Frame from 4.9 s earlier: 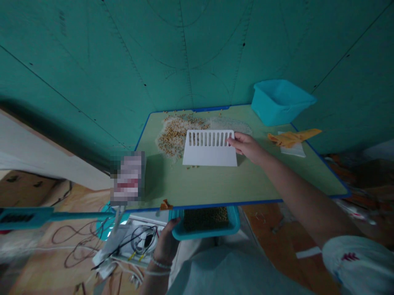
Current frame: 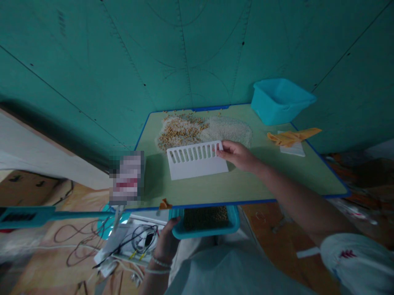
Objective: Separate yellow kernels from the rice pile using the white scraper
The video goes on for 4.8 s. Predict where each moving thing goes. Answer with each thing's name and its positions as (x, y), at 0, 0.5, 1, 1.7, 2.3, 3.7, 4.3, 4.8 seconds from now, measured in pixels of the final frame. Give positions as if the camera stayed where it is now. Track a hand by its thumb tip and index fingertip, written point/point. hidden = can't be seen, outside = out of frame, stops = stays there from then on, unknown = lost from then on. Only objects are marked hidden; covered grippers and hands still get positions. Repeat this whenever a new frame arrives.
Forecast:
white slotted scraper: (197, 161) (208, 152) (204, 161) (206, 181) (205, 172) (219, 132) (214, 137) (210, 141)
right hand: (216, 153)/(214, 153) (224, 143)/(223, 143) (220, 154)/(222, 155) (226, 174)/(225, 173) (223, 163)/(224, 162) (234, 134)/(234, 132) (231, 138)/(230, 135) (227, 141)/(226, 140)

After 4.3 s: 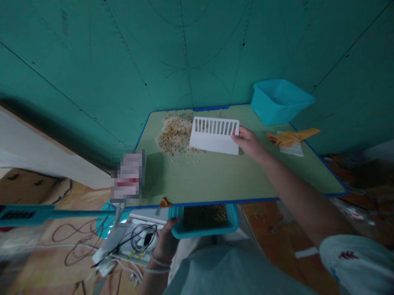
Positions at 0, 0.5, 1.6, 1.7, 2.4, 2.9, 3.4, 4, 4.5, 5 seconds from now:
white slotted scraper: (215, 136) (211, 140) (207, 145) (208, 144) (205, 150) (204, 152) (203, 153) (200, 158) stops
right hand: (231, 137)/(231, 135) (227, 140)/(227, 139) (223, 144)/(222, 142) (223, 144)/(223, 141) (221, 147)/(220, 144) (220, 149)/(219, 146) (220, 151)/(218, 147) (217, 154)/(214, 150) stops

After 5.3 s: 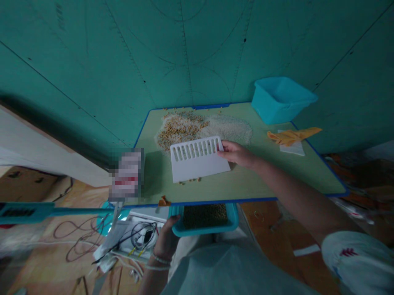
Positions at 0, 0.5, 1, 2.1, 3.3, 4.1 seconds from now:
white slotted scraper: (199, 160) (199, 158) (203, 189) (215, 138) (208, 149) (204, 157)
left hand: (181, 215)/(185, 206) (180, 215)/(185, 206) (172, 219)/(176, 208) (180, 218)/(184, 207) stops
right hand: (216, 156)/(214, 152) (216, 155)/(214, 151) (223, 180)/(222, 177) (231, 138)/(230, 136) (224, 146)/(225, 145) (221, 151)/(221, 152)

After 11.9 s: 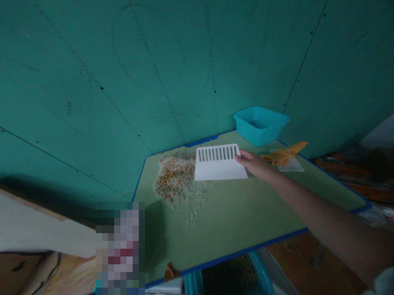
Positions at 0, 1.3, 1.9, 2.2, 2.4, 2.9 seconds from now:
white slotted scraper: (219, 163) (220, 168) (219, 172) (220, 173) (222, 175) (222, 182)
right hand: (232, 155)/(229, 156) (233, 161)/(230, 162) (232, 165)/(230, 166) (233, 165)/(231, 167) (234, 166)/(232, 167) (235, 170)/(230, 170)

